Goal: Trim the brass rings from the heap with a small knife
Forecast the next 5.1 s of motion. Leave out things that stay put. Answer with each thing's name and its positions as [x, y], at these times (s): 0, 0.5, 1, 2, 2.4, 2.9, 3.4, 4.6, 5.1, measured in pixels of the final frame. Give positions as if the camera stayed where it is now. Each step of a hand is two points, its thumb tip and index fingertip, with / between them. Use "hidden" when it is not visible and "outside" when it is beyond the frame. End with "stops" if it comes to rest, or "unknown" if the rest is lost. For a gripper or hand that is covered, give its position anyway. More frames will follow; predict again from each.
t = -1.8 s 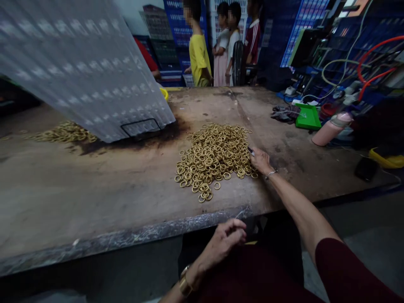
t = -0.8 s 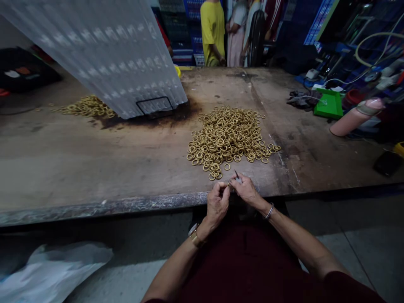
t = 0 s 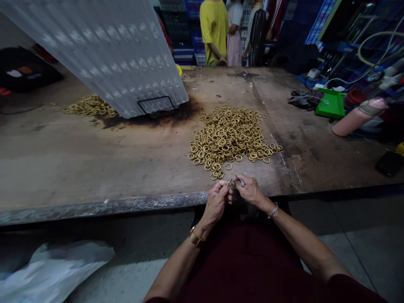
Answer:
small knife: [241, 181] [233, 187] [228, 165] [237, 177] [241, 172] [244, 173] [241, 181] [239, 156] [245, 164]
left hand: [230, 184]/[230, 187] [229, 184]/[229, 189] [223, 185]/[222, 189] unknown
right hand: [236, 183]/[234, 185] [238, 187]/[233, 187] [229, 168]/[230, 163] [231, 177]/[231, 180] [233, 175]/[234, 179] [236, 177]/[235, 180] [235, 181]/[233, 183] [240, 159]/[240, 157] [241, 165]/[239, 164]

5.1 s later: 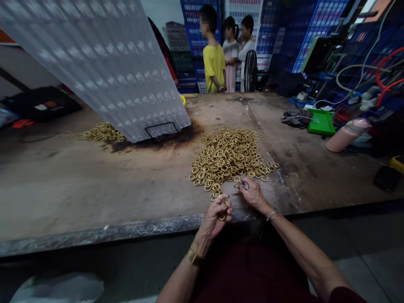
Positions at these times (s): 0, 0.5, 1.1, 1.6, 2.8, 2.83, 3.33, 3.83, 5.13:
small knife: [244, 183] [240, 199] [242, 194] [237, 203] [239, 182] [238, 181] [237, 180] [243, 189] [243, 194]
brass ring: [237, 185] [232, 201] [233, 203] [231, 202] hidden hidden hidden hidden hidden
left hand: [228, 205]/[226, 199] [230, 200]/[230, 201] [232, 202]/[232, 206] [231, 202]/[230, 207] [228, 203]/[227, 209] [227, 203]/[226, 209] [226, 203]/[225, 206] [232, 199]/[231, 198] [234, 202]/[232, 208]
right hand: [240, 184]/[238, 184] [236, 201]/[234, 199] [235, 197]/[235, 200] [238, 207]/[233, 207] [240, 187]/[238, 182] [239, 185]/[239, 181] [238, 183]/[237, 179] [235, 196]/[237, 196] [235, 197]/[235, 202]

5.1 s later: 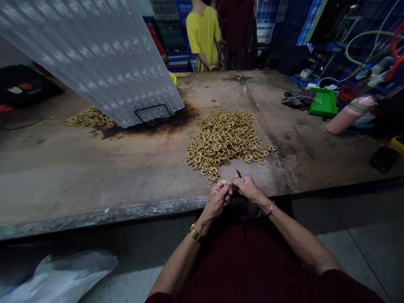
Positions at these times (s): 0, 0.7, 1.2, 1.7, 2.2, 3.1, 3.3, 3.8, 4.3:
small knife: [240, 176] [234, 187] [244, 172] [261, 162] [239, 173] [240, 175] stops
handful of brass rings: hidden hidden [230, 190] [223, 196] [221, 190] hidden hidden hidden hidden
right hand: [232, 179]/[232, 184] [236, 189]/[232, 189] [248, 176]/[244, 173] [260, 164]/[262, 160] [234, 179]/[234, 179] [231, 178]/[234, 184] [231, 178]/[234, 184] [231, 181]/[233, 185] [232, 182]/[233, 185]

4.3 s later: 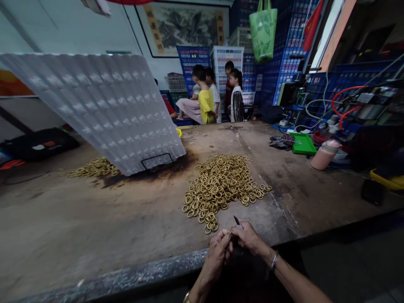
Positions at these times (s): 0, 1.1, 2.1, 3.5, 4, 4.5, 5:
small knife: [238, 223] [243, 227] [248, 200] [242, 214] [240, 216] [242, 217] [242, 224]
handful of brass rings: hidden [226, 253] [226, 255] hidden hidden hidden [229, 244]
left hand: [231, 232]/[230, 245] [229, 234]/[230, 241] [228, 235]/[230, 243] [234, 223]/[235, 220] [235, 225]/[234, 230] [235, 226]/[234, 231] [232, 226]/[230, 230]
right hand: [231, 229]/[233, 234] [237, 230]/[235, 234] [247, 202]/[246, 197] [235, 223]/[236, 223] [232, 219]/[235, 225] [234, 221]/[236, 227] [237, 227]/[235, 230]

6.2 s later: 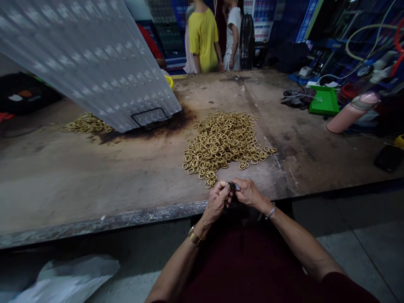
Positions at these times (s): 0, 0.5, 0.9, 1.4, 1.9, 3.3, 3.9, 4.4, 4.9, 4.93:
small knife: [235, 187] [241, 171] [243, 165] [245, 168] [240, 173] [242, 180] [236, 177] [235, 185] [239, 174] [238, 174]
handful of brass rings: [226, 203] [225, 199] [221, 198] [222, 195] hidden [225, 197] hidden hidden [220, 198] [220, 198]
left hand: [230, 185]/[228, 190] [227, 189]/[226, 195] [223, 188]/[226, 186] [227, 182]/[225, 184] [232, 181]/[231, 177] [228, 182]/[228, 186] [229, 183]/[229, 186] [228, 184]/[228, 187] [224, 183]/[223, 185] [223, 183]/[223, 185]
right hand: [236, 189]/[231, 191] [244, 176]/[239, 171] [245, 168]/[243, 165] [241, 170]/[240, 171] [231, 180]/[235, 182] [236, 181]/[236, 185] [240, 183]/[237, 181] [236, 188]/[232, 189] [230, 177]/[230, 184] [229, 177]/[228, 184]

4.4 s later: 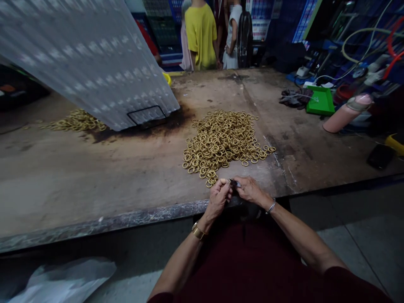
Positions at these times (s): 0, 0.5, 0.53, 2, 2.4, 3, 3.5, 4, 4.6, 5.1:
small knife: [235, 183] [240, 173] [239, 173] [240, 175] [235, 187] [249, 164] [245, 163] [233, 181] [236, 181] [238, 179]
handful of brass rings: hidden [222, 196] [222, 196] [226, 204] [226, 201] [224, 199] [222, 200] [223, 199] [226, 202] [225, 204]
brass ring: hidden hidden hidden hidden hidden [244, 163] [242, 160] [226, 186] [228, 184] [229, 187]
right hand: [237, 187]/[233, 188] [231, 176]/[231, 183] [230, 176]/[229, 183] [233, 180]/[233, 183] [234, 191]/[233, 194] [248, 167]/[247, 163] [245, 167]/[245, 164] [230, 185]/[227, 182] [229, 183]/[231, 184] [231, 182]/[232, 185]

